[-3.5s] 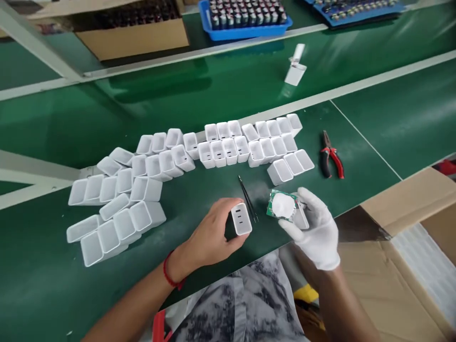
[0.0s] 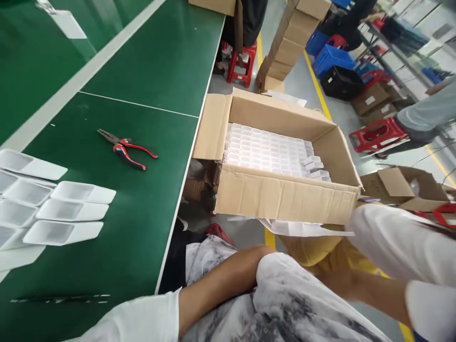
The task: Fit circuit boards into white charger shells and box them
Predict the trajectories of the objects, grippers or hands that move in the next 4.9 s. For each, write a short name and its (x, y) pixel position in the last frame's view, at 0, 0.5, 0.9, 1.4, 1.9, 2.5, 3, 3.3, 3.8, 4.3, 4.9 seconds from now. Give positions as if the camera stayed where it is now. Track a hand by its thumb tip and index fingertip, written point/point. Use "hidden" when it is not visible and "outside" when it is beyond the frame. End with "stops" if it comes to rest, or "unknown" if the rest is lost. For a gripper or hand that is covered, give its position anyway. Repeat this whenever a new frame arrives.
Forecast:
white charger shell: hidden hidden hidden outside outside outside outside outside (61, 311) outside outside
circuit board with plug cap: hidden hidden outside outside outside outside outside outside (22, 317) outside outside

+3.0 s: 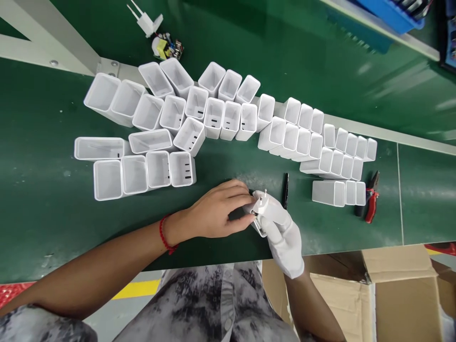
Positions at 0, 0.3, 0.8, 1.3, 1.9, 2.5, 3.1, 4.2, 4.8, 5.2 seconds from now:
white charger shell: (259, 223) (259, 214) (308, 219) (289, 218) (263, 246) (311, 142) (336, 87) (429, 96) stops
circuit board with plug cap: (260, 218) (267, 215) (314, 205) (304, 205) (263, 242) (318, 132) (346, 76) (447, 81) stops
white charger shell: (182, 168) (182, 168) (182, 168) (182, 168) (182, 168) (182, 168) (182, 168) (182, 168) (238, 194) (240, 205)
circuit board with plug cap: (166, 47) (166, 47) (166, 47) (166, 47) (166, 47) (166, 47) (166, 47) hidden (300, 227) (284, 213)
left hand: (255, 215)/(257, 209) (254, 216)/(257, 204) (248, 203)/(255, 200) (246, 202)/(254, 198) (238, 184)/(239, 180) (247, 193)/(248, 193) (244, 194)/(251, 195) (246, 214)/(250, 211) (245, 218)/(235, 207) (242, 240)/(248, 190)
right hand: (262, 218)/(258, 198) (257, 220)/(263, 201) (336, 212)/(312, 196) (312, 217)/(297, 195) (240, 244)/(248, 207) unknown

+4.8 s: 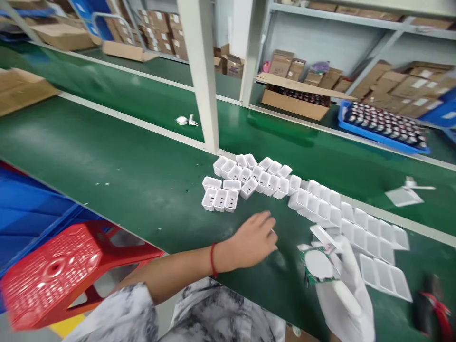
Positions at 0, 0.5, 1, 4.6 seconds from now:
white charger shell: (271, 231) (271, 240) (271, 245) (281, 258)
circuit board with plug cap: (318, 264) (306, 259) (290, 254) (286, 252)
left hand: (275, 248)/(268, 239) (270, 267)/(280, 227) (271, 256)/(279, 229) (274, 255)/(277, 229)
right hand: (333, 269)/(346, 239) (312, 264)/(346, 234) (286, 254)/(327, 223) (277, 234)/(277, 227)

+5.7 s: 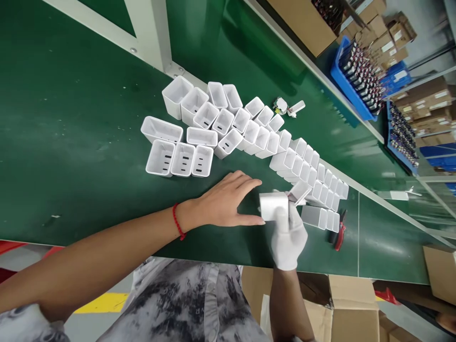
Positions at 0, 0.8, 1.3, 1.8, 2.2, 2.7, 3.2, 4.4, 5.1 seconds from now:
white charger shell: (274, 206) (268, 206) (315, 192) (381, 173) stops
circuit board with plug cap: (291, 199) (271, 202) (315, 178) (362, 151) stops
white charger shell: (202, 161) (202, 161) (202, 161) (202, 161) (202, 161) (202, 161) (207, 169) (258, 203) (255, 203)
circuit board with plug cap: (280, 105) (280, 105) (280, 105) (343, 98) (417, 72) (446, 200) (297, 220) (280, 206) (269, 203)
left hand: (263, 224)/(264, 185) (259, 205)/(259, 181) (257, 208)/(256, 190) (254, 206)/(253, 191) (247, 197)/(255, 192) (252, 205)/(258, 195) (208, 182)/(203, 185) (255, 218)/(264, 193) (253, 215)/(262, 190)
right hand: (279, 206)/(277, 192) (277, 215)/(292, 198) unknown

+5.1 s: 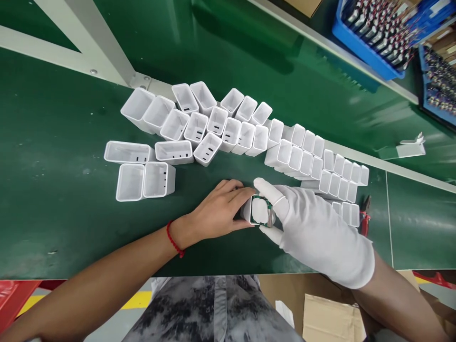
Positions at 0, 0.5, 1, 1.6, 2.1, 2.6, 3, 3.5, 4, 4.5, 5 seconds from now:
left hand: (250, 222)/(256, 194) (250, 219)/(257, 196) (251, 217)/(255, 195) (251, 221)/(255, 195) (249, 222)/(255, 194) (249, 220)/(255, 195) (251, 220)/(256, 196) (253, 221)/(256, 197) (263, 235)/(271, 194) (256, 201)/(250, 194) (252, 202)/(239, 195)
right hand: (271, 210)/(254, 178) (269, 213)/(249, 183) (264, 214)/(242, 181) (263, 209)/(258, 196) (266, 212)/(258, 203) (264, 213)/(253, 199) (262, 207)/(260, 202) (281, 253)/(267, 239) (253, 213)/(262, 189) (257, 210)/(254, 185) (255, 205)/(251, 188)

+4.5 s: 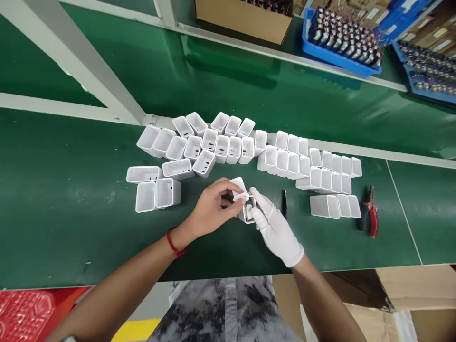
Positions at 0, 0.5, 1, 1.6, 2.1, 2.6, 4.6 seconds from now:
white charger shell: (249, 211) (248, 210) (247, 210) (248, 210) (247, 211) (247, 211) (304, 119)
circuit board with plug cap: (249, 208) (248, 209) (248, 209) (249, 208) (248, 209) (247, 209) (306, 108)
left hand: (247, 200)/(243, 195) (243, 201)/(234, 197) (242, 202)/(240, 186) (242, 203)/(238, 189) (242, 203)/(237, 190) (243, 202)/(238, 189) (203, 174)/(206, 161)
right hand: (252, 210)/(248, 188) (251, 205)/(247, 192) (249, 206)/(245, 194) (248, 210)/(248, 191) (250, 205)/(248, 191) (249, 205)/(246, 193) (302, 106)/(310, 104)

